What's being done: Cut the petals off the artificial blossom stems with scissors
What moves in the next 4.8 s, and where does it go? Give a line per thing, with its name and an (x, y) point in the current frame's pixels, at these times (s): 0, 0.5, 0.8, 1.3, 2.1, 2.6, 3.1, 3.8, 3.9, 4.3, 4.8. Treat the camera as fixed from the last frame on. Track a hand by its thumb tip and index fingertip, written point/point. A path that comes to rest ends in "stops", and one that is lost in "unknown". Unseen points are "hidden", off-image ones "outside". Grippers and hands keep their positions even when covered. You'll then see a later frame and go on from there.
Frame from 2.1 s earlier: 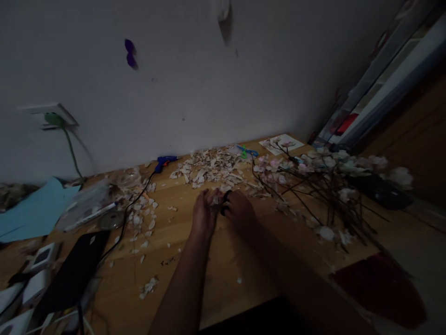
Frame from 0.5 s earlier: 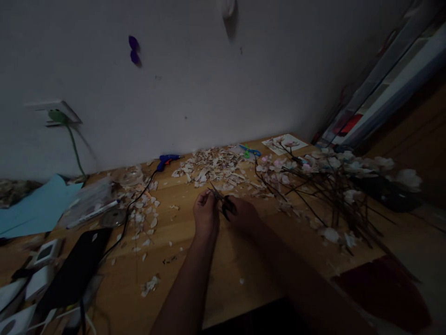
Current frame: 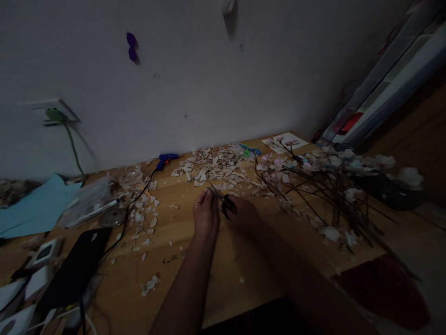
black-handled scissors: (224, 201) (225, 201) (225, 200) (224, 199) (232, 194) (234, 193) (230, 200) (223, 201) (224, 201) (238, 189) (256, 185)
small pale petal piece: (210, 193) (211, 192) (211, 191) (210, 190) (216, 192) (228, 191) (224, 197) (213, 192) (213, 192) (177, 191) hidden
left hand: (212, 191)/(209, 191) (213, 191)/(210, 192) (212, 190)/(211, 191) (212, 189)/(211, 189) (215, 193)/(211, 192) (226, 196)/(222, 193) (226, 195)/(228, 196) (214, 191)/(209, 191) (216, 192)/(212, 192) (181, 188)/(181, 190) unknown
right hand: (222, 208)/(225, 206) (223, 207)/(224, 206) (222, 207)/(225, 206) (222, 206)/(224, 205) (227, 199)/(228, 195) (233, 199)/(228, 191) (231, 199)/(224, 202) (224, 208)/(224, 203) (224, 210)/(224, 204) (232, 193)/(233, 192) (249, 182)/(248, 182)

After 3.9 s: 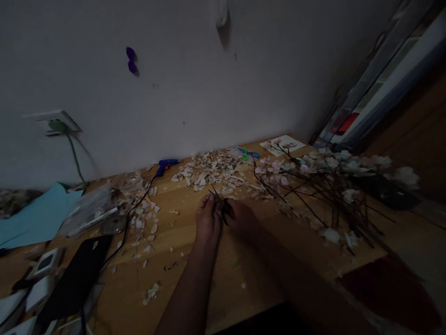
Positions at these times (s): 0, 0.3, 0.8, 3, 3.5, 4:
black-handled scissors: (224, 206) (237, 193) (255, 189) (252, 183) (236, 190) (242, 190)
small pale petal piece: (212, 197) (177, 197) hidden hidden hidden hidden
pale petal piece: hidden hidden hidden (191, 159) (226, 197) (229, 196)
left hand: (215, 196)/(211, 197) (180, 194)/(181, 195) unknown
right hand: (224, 214)/(224, 208) (231, 197)/(232, 196) (248, 186)/(246, 185) (248, 180)/(246, 181) (229, 193)/(228, 189) (235, 193)/(234, 189)

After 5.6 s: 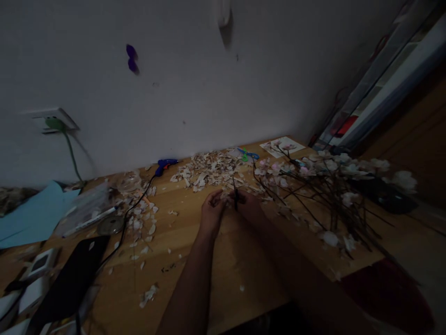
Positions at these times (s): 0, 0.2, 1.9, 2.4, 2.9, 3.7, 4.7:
left hand: (227, 199)/(222, 191) (230, 201)/(224, 190) (230, 201)/(228, 191) (230, 202)/(230, 195) (230, 200)/(227, 193) (224, 199)/(224, 193) (229, 202)/(231, 200)

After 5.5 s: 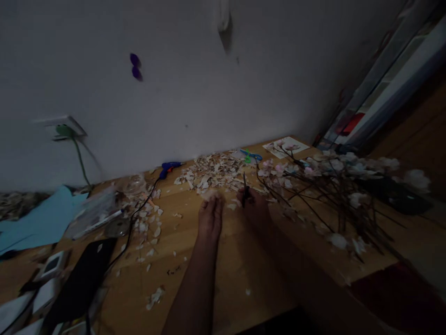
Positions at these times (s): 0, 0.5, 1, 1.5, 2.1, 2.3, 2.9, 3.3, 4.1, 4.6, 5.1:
black-handled scissors: (245, 191) (227, 205) (228, 206) (229, 207) (230, 206) stops
right hand: (238, 195)/(238, 192) (228, 214)/(229, 210) (230, 214)/(230, 211) (231, 213)/(230, 211) (231, 213)/(228, 206) (231, 212)/(229, 208) (229, 212)/(230, 209) (228, 212)/(231, 211) (229, 213)/(232, 211) (232, 212)/(231, 208) (234, 211)/(232, 208)

